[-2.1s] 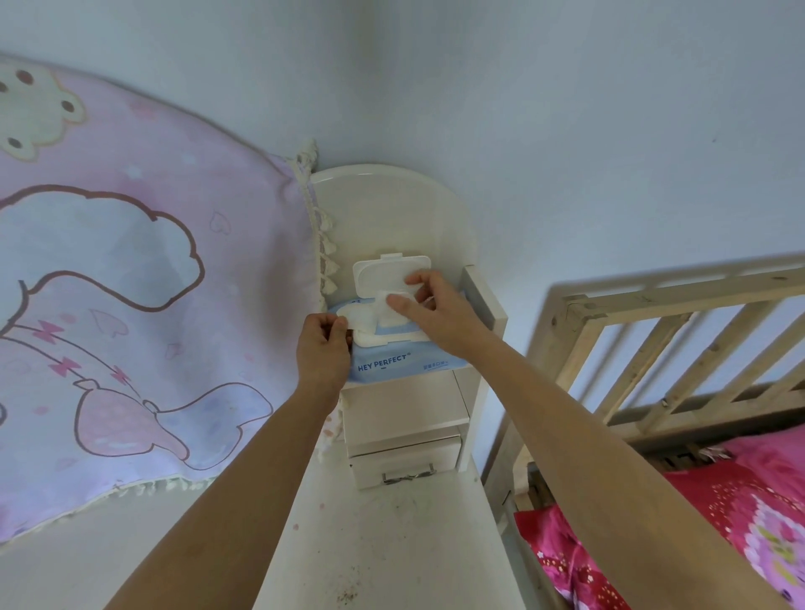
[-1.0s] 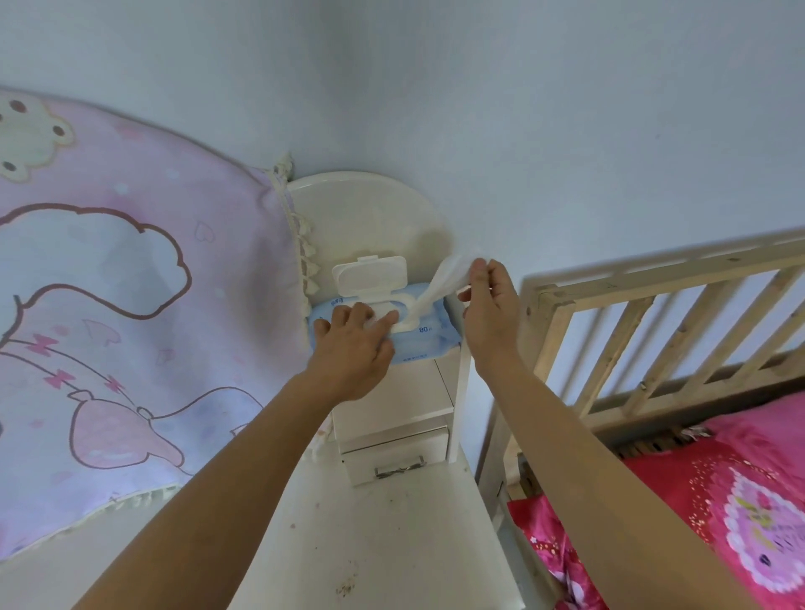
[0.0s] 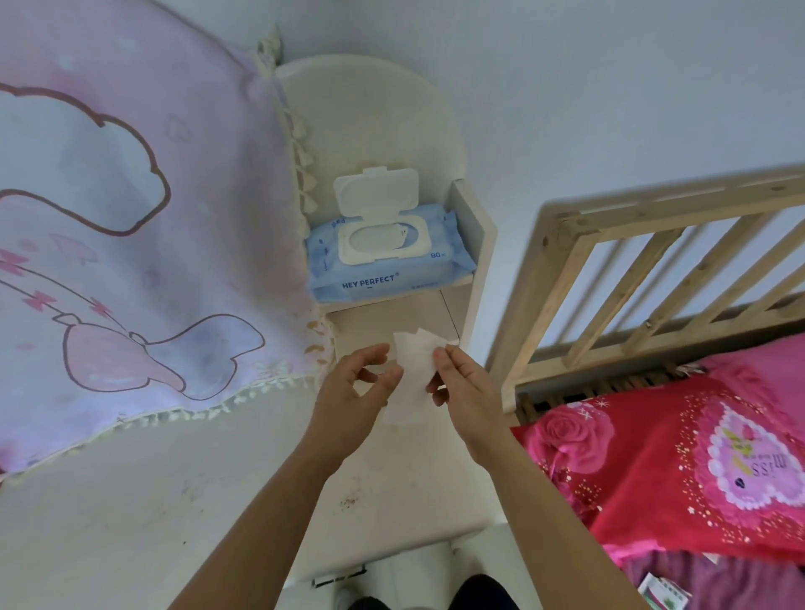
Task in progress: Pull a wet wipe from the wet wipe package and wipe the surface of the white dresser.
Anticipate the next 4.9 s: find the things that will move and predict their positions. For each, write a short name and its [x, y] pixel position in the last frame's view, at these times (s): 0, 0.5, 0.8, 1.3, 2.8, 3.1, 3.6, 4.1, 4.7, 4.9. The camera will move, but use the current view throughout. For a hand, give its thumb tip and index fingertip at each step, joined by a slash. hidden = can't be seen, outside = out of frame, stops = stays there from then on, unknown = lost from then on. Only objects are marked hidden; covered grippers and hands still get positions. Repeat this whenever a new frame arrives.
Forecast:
white wet wipe: [414, 371] [396, 381] [393, 371] [392, 391] [406, 424] [411, 458] [423, 484] [480, 458] [463, 444] [449, 437]
left hand: [398, 365]/[394, 348] [376, 361]/[386, 355] [379, 358]/[384, 357] [375, 354]/[377, 355] [369, 369]/[359, 408] [380, 389]/[360, 418] [389, 453]/[376, 478] [341, 475]/[333, 467] [305, 492]/[290, 475] [304, 494]/[290, 476]
right hand: [438, 351]/[419, 363] [415, 352]/[402, 372] [433, 356]/[429, 343] [425, 373]/[413, 375] [443, 364]/[426, 386] [430, 431]/[424, 474] [449, 446]/[430, 448] [439, 486]/[450, 484] [420, 452]/[439, 428] [414, 446]/[434, 414]

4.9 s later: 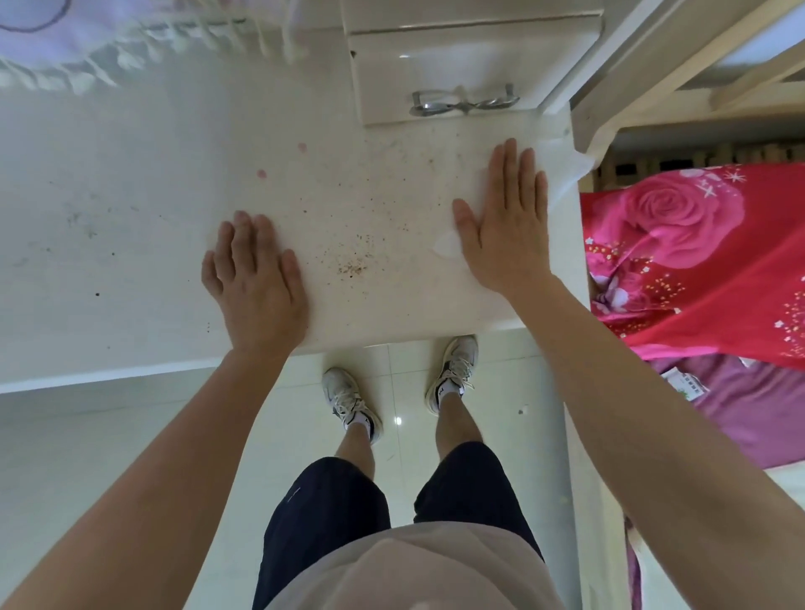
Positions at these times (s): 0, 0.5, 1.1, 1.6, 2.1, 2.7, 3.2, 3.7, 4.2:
white wet wipe: [528, 195] [407, 182] [442, 159] [394, 147] [500, 182] [548, 201] [358, 227] [282, 236] [480, 158]
left hand: [280, 252]/[254, 221] [275, 252]/[252, 222] [276, 250]/[252, 221] [274, 252]/[253, 220] [269, 257]/[253, 222] [269, 260]/[256, 224] [193, 284]/[195, 245] [179, 299]/[194, 258] [175, 291]/[192, 257]
right hand: [464, 201]/[508, 151] [391, 193]/[398, 148] [446, 175]/[451, 127] [410, 175]/[397, 124] [497, 211]/[496, 170] [550, 246]/[550, 207] [402, 262]/[387, 222] [326, 295]/[300, 262] [454, 191]/[467, 169]

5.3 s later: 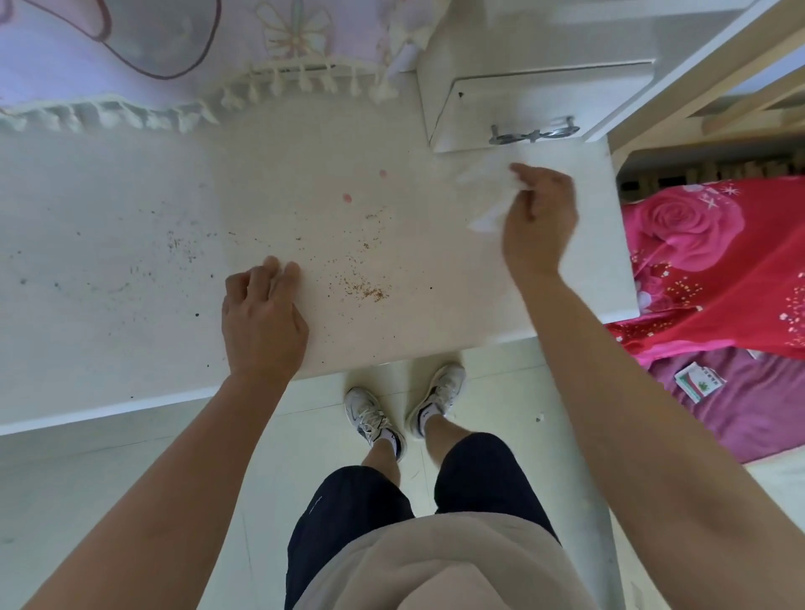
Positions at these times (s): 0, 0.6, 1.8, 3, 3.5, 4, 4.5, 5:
white wet wipe: [494, 191] [395, 202] [351, 154] [421, 163] [343, 189] [337, 242] [502, 253] [344, 232]
left hand: [277, 299]/[289, 272] [284, 299]/[291, 272] [200, 209]/[220, 184] [210, 255]/[215, 224] [219, 322]/[226, 297] [218, 331]/[229, 299] [211, 337]/[217, 303] [183, 346]/[191, 304]
right hand: [530, 204]/[516, 170] [429, 212]/[403, 200] [375, 145]/[375, 141] [426, 182]/[435, 147] [370, 218]/[361, 186] [335, 277]/[341, 234] [504, 271]/[519, 240] [358, 248]/[362, 213]

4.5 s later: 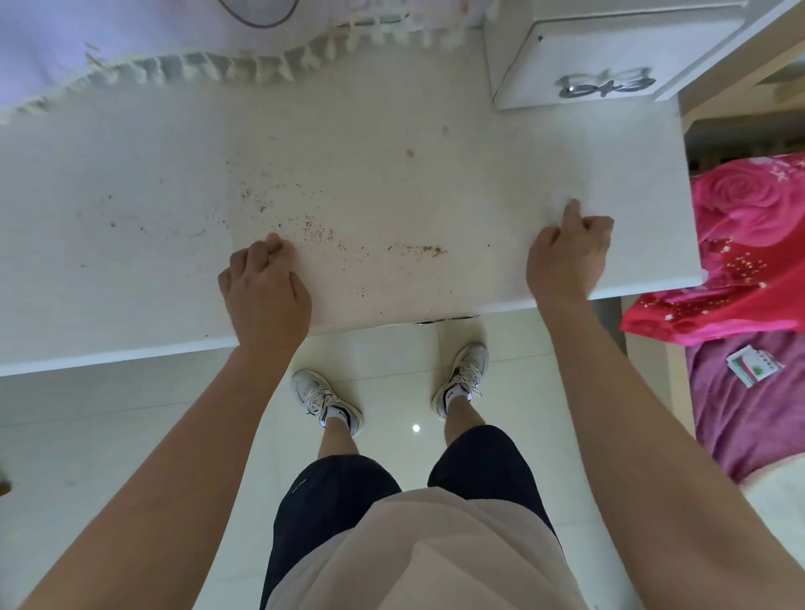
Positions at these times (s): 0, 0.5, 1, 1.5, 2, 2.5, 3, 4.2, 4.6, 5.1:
white wet wipe: [562, 211] [410, 182] [336, 258] [458, 270] [487, 241] [421, 261] [337, 276] [411, 180] [249, 182] [230, 158]
left hand: [280, 281]/[283, 251] [256, 286]/[262, 249] [243, 315]/[245, 285] [239, 315]/[244, 295] [238, 314]/[244, 297] [240, 316]/[248, 303] [230, 320]/[247, 307] [155, 294]/[181, 274] [160, 292]/[181, 272] [110, 262]/[125, 227]
right hand: [564, 229]/[580, 199] [424, 197]/[427, 163] [359, 273]/[342, 250] [464, 296]/[456, 281] [479, 244]/[480, 236] [417, 275]/[412, 240] [326, 288]/[336, 274] [415, 191]/[425, 175] [260, 192]/[253, 173] [246, 191]/[220, 161]

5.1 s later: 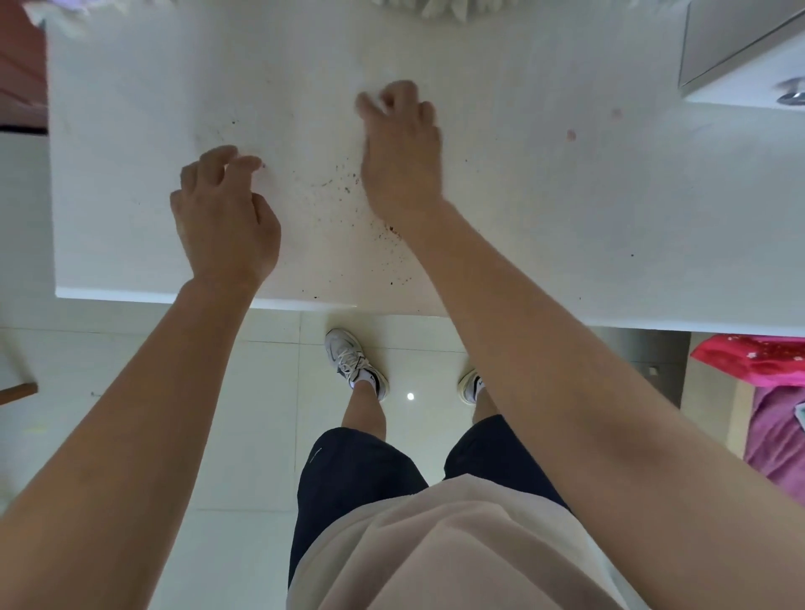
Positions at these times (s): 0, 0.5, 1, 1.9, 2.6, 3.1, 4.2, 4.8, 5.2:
white wet wipe: [377, 103] [398, 40] outside [224, 102] [288, 114] [491, 232] [475, 219] [238, 142] [483, 157]
left hand: [236, 200]/[249, 161] [241, 203]/[250, 166] [252, 185]/[247, 160] [144, 175]/[163, 158] [178, 227]/[172, 181] [242, 273]/[235, 237] [232, 273]/[235, 244] [102, 227]/[81, 179] [111, 213]/[94, 168]
right hand: [386, 144]/[363, 104] [408, 85]/[390, 39] [414, 21]/outside [251, 125]/[214, 101] [309, 132]/[295, 103] [530, 210]/[520, 187] [440, 289]/[448, 244] [271, 210]/[247, 141] [460, 231]/[483, 170]

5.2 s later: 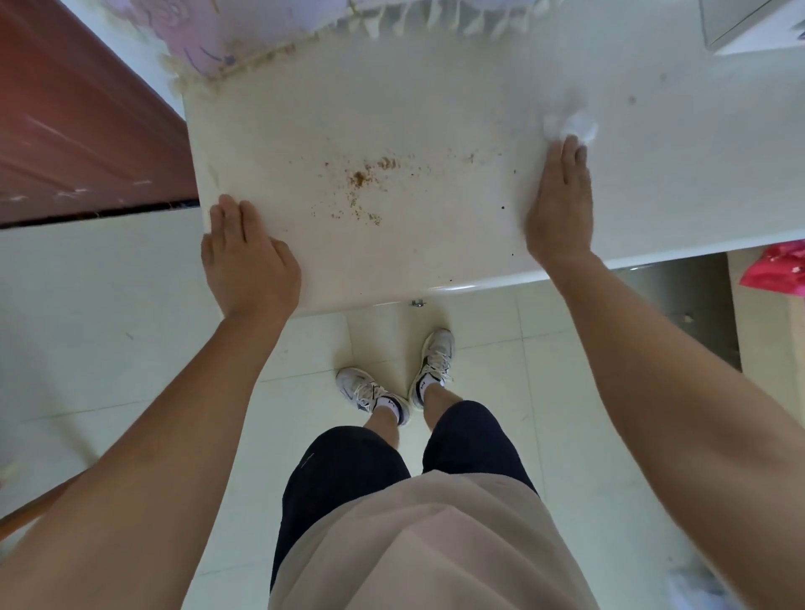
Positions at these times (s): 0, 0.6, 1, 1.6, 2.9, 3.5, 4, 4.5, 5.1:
white wet wipe: [571, 130] [470, 82] [438, 84] [460, 56] [264, 69] [247, 202] [253, 172] [213, 232] [471, 90]
left hand: [263, 243]/[238, 208] [263, 242]/[237, 208] [264, 242]/[237, 206] [241, 212]/[234, 194] [145, 26]/[184, 13] [150, 120]/[175, 99] [185, 175]/[205, 140] [168, 228]/[182, 196] [208, 228]/[207, 196]
right hand: [559, 197]/[570, 141] [491, 131]/[486, 64] [452, 144]/[441, 87] [475, 96]/[456, 66] [289, 96]/[288, 58] [286, 207]/[248, 205] [283, 165]/[269, 175] [268, 235]/[257, 229] [480, 133]/[480, 94]

